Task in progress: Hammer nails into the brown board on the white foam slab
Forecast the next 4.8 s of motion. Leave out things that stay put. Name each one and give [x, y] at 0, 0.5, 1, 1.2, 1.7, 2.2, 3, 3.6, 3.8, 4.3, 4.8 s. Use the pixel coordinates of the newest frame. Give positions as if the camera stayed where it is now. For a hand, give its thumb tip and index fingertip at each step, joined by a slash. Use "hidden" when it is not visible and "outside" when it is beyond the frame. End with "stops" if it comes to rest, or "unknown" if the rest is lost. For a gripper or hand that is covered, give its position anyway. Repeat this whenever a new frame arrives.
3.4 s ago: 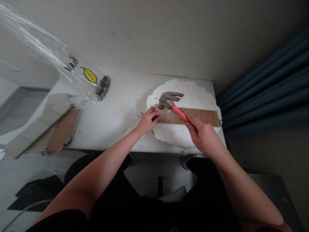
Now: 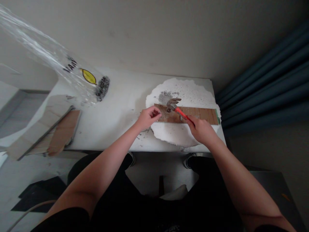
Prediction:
claw hammer with red and black handle: [182, 113] [182, 113] [182, 112] [180, 114] [181, 112] [180, 112] [179, 113] [176, 117] [175, 118] [174, 119] [183, 114]
left hand: [161, 116]/[159, 115] [161, 117]/[162, 116] [161, 117]/[161, 112] [161, 118]/[160, 109] [161, 118]/[159, 109] [161, 118]/[159, 109] [161, 119]/[159, 109] [155, 116]/[154, 104] [152, 115]/[155, 106] [150, 115]/[155, 109] [140, 119]/[141, 119]
right hand: [187, 121]/[185, 118] [187, 121]/[185, 118] [188, 121]/[185, 118] [187, 124]/[183, 120] [187, 124]/[184, 119] [186, 124]/[184, 119] [185, 125]/[184, 119] [183, 126]/[182, 122] [182, 127]/[181, 123] [181, 128]/[181, 124] [189, 122]/[188, 119]

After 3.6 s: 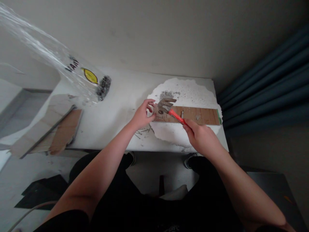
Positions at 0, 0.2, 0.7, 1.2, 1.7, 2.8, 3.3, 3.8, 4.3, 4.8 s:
claw hammer with red and black handle: [177, 117] [176, 118] [175, 119] [184, 114] stops
small metal nail: hidden hidden hidden hidden hidden hidden hidden hidden [148, 112] [165, 116]
left hand: [155, 116]/[155, 103] [153, 115]/[155, 106] [151, 115]/[156, 109] [141, 119]/[142, 118] [135, 130]/[137, 130] [134, 130]/[135, 131] [144, 124]/[145, 123] [147, 123]/[148, 123] [149, 113]/[147, 113] [166, 117]/[164, 118]
right hand: [184, 127]/[183, 122] [183, 127]/[182, 123] [182, 128]/[182, 124] [190, 122]/[189, 119] stops

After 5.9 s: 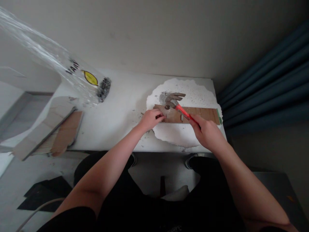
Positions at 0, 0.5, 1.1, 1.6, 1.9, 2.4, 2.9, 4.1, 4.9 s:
claw hammer with red and black handle: [183, 111] [179, 114] [181, 114] [177, 118] [177, 119] [185, 114] stops
left hand: [165, 117]/[162, 119] [166, 117]/[162, 119] [166, 118]/[162, 120] [160, 118]/[161, 113] [156, 116]/[160, 111] [141, 122]/[140, 122] [140, 129]/[140, 130] [165, 116]/[166, 113] [166, 116]/[166, 114]
right hand: [190, 121]/[188, 116] [187, 123]/[185, 119] [188, 124]/[186, 119] [186, 127]/[183, 123] [184, 127]/[183, 124] [191, 122]/[190, 118] stops

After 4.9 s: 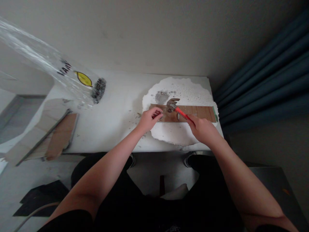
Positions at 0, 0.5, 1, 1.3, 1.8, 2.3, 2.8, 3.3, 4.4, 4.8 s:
claw hammer with red and black handle: [182, 113] [177, 113] [177, 114] [176, 115] [176, 117] [184, 112] stops
small metal nail: hidden hidden hidden hidden hidden hidden [141, 117] [161, 113] stops
left hand: [162, 115]/[162, 113] [162, 117]/[158, 108] [162, 118]/[158, 108] [158, 117]/[156, 105] [139, 110]/[137, 101] [137, 134]/[137, 133] [139, 122]/[141, 119] [161, 114]/[160, 113] stops
right hand: [187, 120]/[186, 117] [185, 122]/[181, 117] [184, 124]/[182, 119] [184, 125]/[181, 119] [181, 126]/[180, 122] [189, 119]/[187, 116] stops

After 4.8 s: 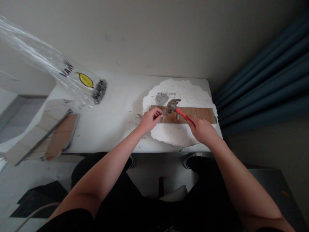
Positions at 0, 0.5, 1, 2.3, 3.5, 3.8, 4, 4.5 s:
claw hammer with red and black handle: [182, 113] [178, 113] [178, 114] [181, 114] [184, 109] [192, 105] [189, 106] [188, 109]
left hand: [162, 116]/[162, 115] [162, 117]/[159, 110] [162, 118]/[159, 109] [157, 116]/[156, 106] [154, 119]/[157, 115] [166, 135]/[167, 133] [177, 150]/[177, 146] [187, 173]/[188, 170]
right hand: [187, 121]/[186, 118] [186, 122]/[183, 118] [187, 123]/[183, 118] [187, 125]/[183, 119] [190, 118]/[187, 115] [194, 109]/[195, 105] [189, 108]/[191, 106] [168, 118]/[167, 119]

